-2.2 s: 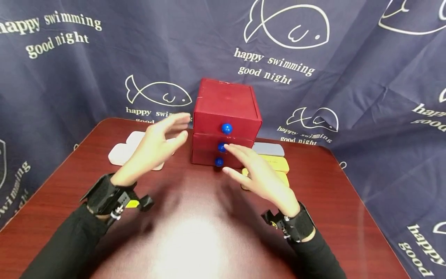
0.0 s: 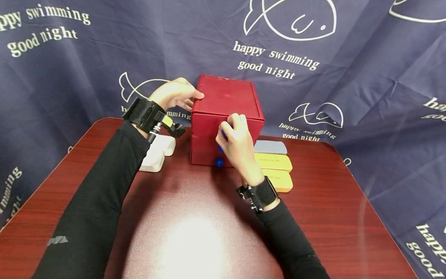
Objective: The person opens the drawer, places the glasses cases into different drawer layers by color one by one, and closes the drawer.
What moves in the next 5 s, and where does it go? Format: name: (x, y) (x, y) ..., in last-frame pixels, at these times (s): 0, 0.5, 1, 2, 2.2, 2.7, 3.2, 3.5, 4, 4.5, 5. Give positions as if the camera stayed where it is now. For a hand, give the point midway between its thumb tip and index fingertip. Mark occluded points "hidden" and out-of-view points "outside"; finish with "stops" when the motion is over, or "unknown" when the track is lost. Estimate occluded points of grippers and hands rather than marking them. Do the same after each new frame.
red drawer with blue knob: (226, 127) (226, 130) (226, 134) (229, 144) stops
right hand: (220, 129) (222, 138) (221, 146) (225, 166) (226, 170) (220, 170) (233, 157) (274, 136) (273, 146) (261, 172) (264, 177)

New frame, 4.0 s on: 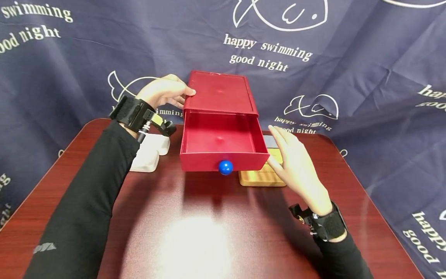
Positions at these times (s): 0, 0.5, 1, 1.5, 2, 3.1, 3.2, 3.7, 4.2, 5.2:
yellow glasses case: (262, 177) (262, 177) (262, 177) (263, 174) (262, 177) (264, 179) (264, 179) (265, 180) (265, 180) (271, 181)
right hand: (266, 142) (256, 167) (259, 173) (256, 174) (254, 176) (256, 183) (256, 183) (263, 185) stops

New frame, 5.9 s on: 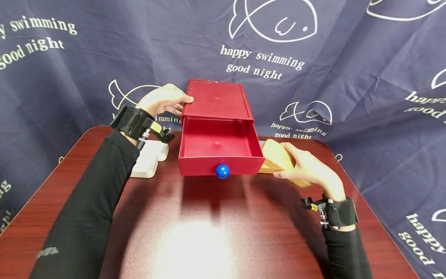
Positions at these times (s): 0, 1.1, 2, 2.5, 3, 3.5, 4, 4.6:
yellow glasses case: (286, 163) (326, 125) (287, 73) (231, 93) (213, 120) (219, 129) (221, 137) (217, 138)
right hand: (275, 163) (317, 121) (275, 73) (225, 96) (201, 124) (207, 134) (213, 142) (210, 144)

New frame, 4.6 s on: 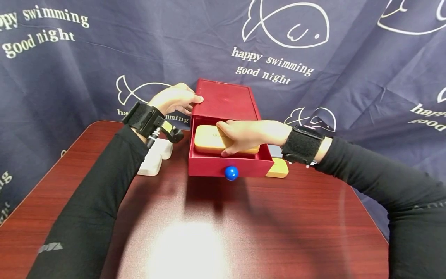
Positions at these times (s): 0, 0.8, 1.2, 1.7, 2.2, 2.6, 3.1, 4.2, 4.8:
right hand: (220, 145) (222, 142) (221, 142) (225, 142) (229, 139) (227, 138) (228, 137) (248, 122) (273, 122)

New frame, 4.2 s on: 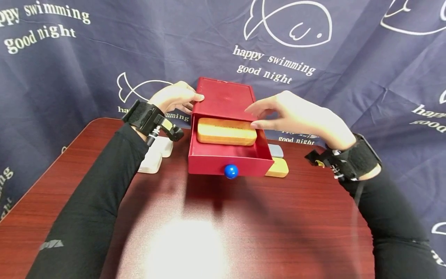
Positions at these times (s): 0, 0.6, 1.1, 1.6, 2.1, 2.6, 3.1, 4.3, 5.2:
yellow glasses case: (276, 167) (276, 167) (276, 167) (276, 167) (276, 167) (276, 167) (273, 167) (271, 174) (269, 174)
right hand: (249, 121) (274, 121) (274, 135) (269, 149) (262, 158) (262, 166) (260, 166) (256, 174) (259, 176)

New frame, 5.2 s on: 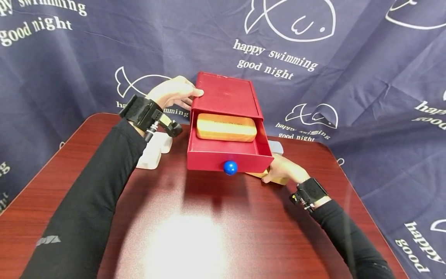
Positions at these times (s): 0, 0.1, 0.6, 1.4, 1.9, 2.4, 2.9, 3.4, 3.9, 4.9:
right hand: (258, 173) (259, 173) (260, 175) (258, 177) (259, 177) (260, 177) (262, 176) (266, 177) (271, 178) (277, 177)

